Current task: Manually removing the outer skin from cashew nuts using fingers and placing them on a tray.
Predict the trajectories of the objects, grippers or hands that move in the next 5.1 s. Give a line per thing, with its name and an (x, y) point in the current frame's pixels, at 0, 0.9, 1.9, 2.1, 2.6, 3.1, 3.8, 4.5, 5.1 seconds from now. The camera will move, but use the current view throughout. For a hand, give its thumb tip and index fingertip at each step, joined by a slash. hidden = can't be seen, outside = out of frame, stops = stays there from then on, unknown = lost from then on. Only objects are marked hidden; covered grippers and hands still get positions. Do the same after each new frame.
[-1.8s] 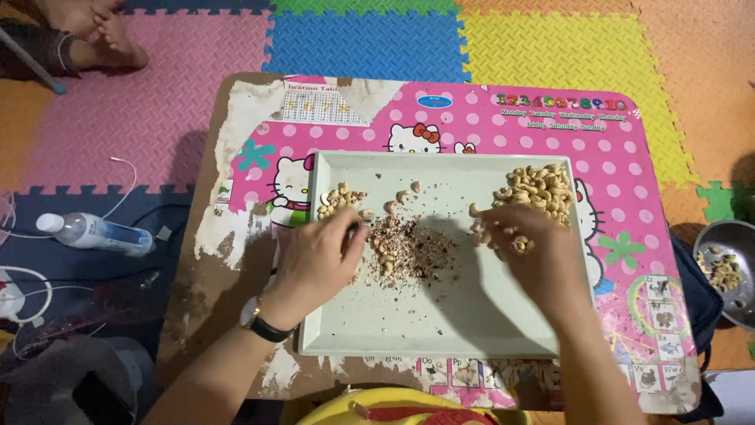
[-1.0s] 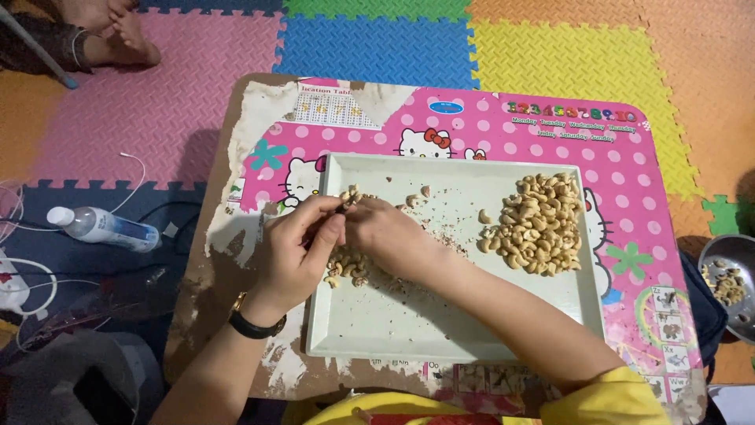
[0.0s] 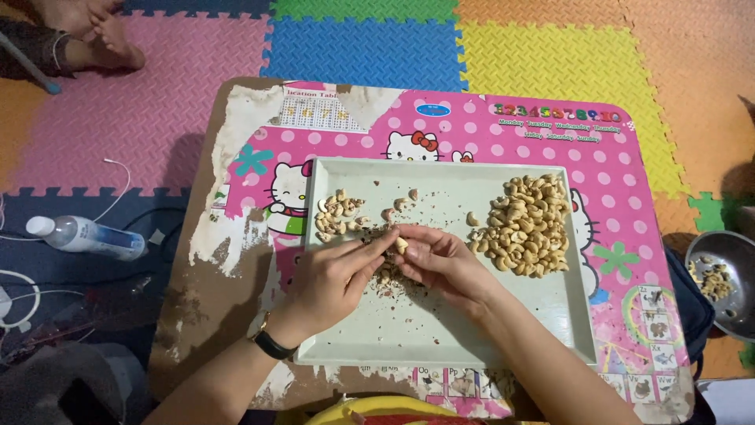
small black-handled peeling knife: (375, 244) (376, 251) (372, 251) (374, 253) (374, 256) (374, 256) (375, 256) (375, 255) (356, 267)
left hand: (378, 256)/(400, 234) (379, 262)/(401, 241) (382, 259)/(403, 233) (379, 259)/(400, 235) (373, 258)/(399, 244) (377, 260)/(400, 246) (374, 257)/(400, 247) (374, 260)/(400, 249) (373, 258)/(396, 244)
right hand: (412, 252)/(399, 232) (413, 250)/(408, 238) (412, 252)/(399, 238) (410, 256)/(400, 241) (410, 258)/(403, 245) stops

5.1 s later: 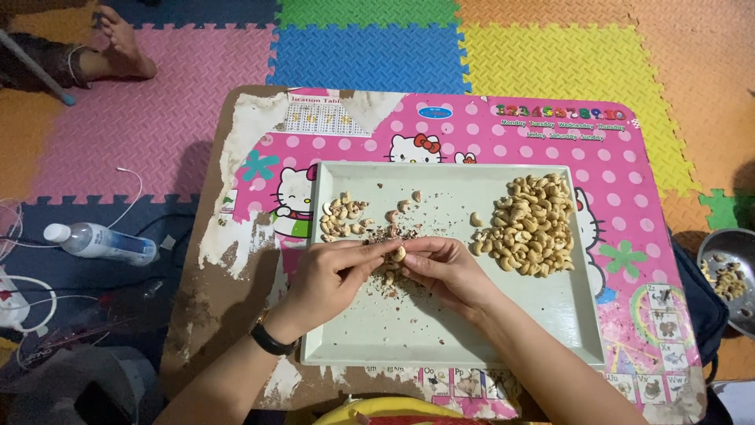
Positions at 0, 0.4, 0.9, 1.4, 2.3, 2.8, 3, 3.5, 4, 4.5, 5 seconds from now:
small black-handled peeling knife: (360, 266) (369, 260) (369, 262) (376, 256) (360, 257) (350, 260) (374, 253) (372, 256) (362, 257) (370, 256) (362, 257)
left hand: (377, 257)/(398, 243) (380, 261)/(402, 246) (383, 261)/(403, 247) (378, 259)/(400, 249) (370, 249)/(394, 231) (372, 252)/(374, 249) (381, 256)/(401, 233) (381, 263)/(404, 244) (371, 254)/(402, 241) (385, 263)/(408, 243) (377, 257)/(401, 243)
right hand: (411, 262)/(404, 249) (409, 261)/(404, 247) (410, 259)/(402, 246) (410, 257)/(400, 246) (416, 245)/(402, 239) (417, 248)/(400, 244) stops

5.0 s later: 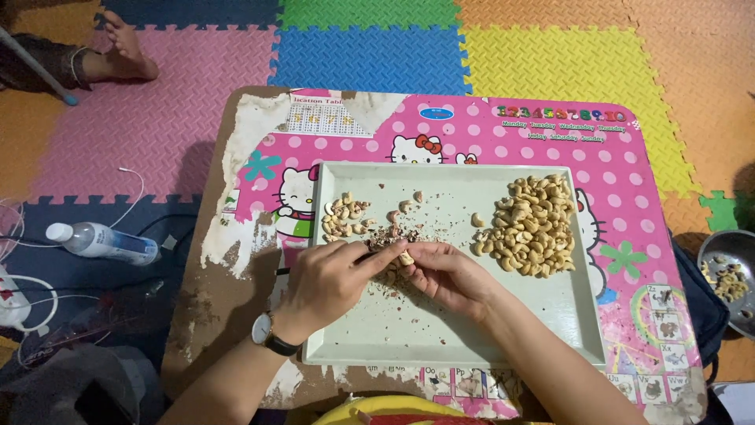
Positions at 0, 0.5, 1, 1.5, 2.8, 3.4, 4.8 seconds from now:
small black-handled peeling knife: (363, 257) (373, 255) (375, 258) (375, 259) (358, 270) (353, 265) (300, 234)
left hand: (379, 257)/(402, 244) (381, 259)/(406, 246) (385, 261)/(406, 249) (385, 261)/(405, 251) (380, 262)/(383, 270) (375, 255)/(376, 255) (326, 222)/(321, 232)
right hand: (419, 253)/(403, 251) (416, 254)/(404, 251) (415, 255)/(406, 255) (413, 258)/(407, 255) (413, 256)/(403, 245) (406, 253)/(399, 250) (341, 230)/(334, 228)

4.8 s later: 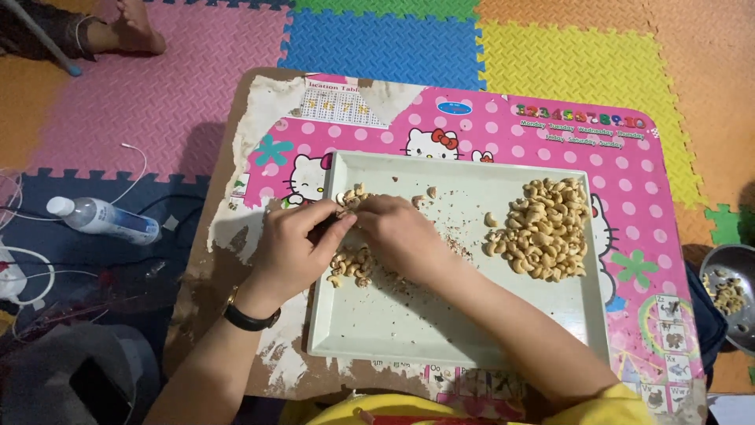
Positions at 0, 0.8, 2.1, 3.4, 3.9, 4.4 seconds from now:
small black-handled peeling knife: (321, 227) (325, 233) (379, 260) (372, 255) stops
left hand: (349, 216)/(342, 226) (354, 224)/(348, 237) (393, 264)/(416, 238) (394, 263)/(411, 246) (391, 261)/(412, 244) (382, 254)/(410, 238)
right hand: (359, 224)/(351, 222) (390, 246)/(388, 240) (426, 251)/(410, 240) stops

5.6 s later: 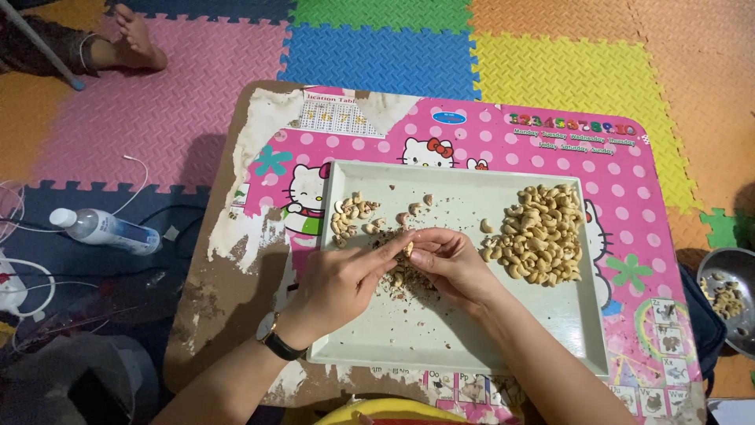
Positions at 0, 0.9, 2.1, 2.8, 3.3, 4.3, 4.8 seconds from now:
small black-handled peeling knife: (375, 255) (376, 257) (375, 259) (372, 255) (373, 254) (373, 265) (367, 271)
right hand: (416, 258)/(415, 239) (414, 257)/(413, 241) (418, 246)/(410, 245) (416, 244)/(425, 256) (415, 245)/(427, 257) (412, 250)/(421, 255) (415, 248)/(420, 253)

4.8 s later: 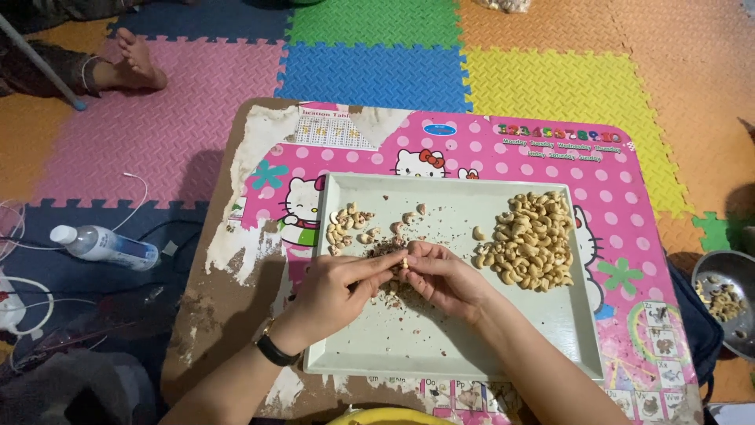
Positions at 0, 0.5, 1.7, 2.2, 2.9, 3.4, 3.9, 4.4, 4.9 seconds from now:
small black-handled peeling knife: (363, 279) hidden hidden (363, 253) (338, 264) (356, 271) stops
left hand: (385, 272)/(406, 255) (386, 282)/(410, 258) (376, 258)/(377, 259) (372, 256)/(371, 244) (366, 260)/(365, 253) (370, 273)/(390, 239) (366, 281)/(394, 246) (366, 277)/(394, 245) (368, 275)/(393, 242)
right hand: (411, 256)/(416, 261) (418, 269)/(418, 270) (426, 287)/(418, 290) unknown

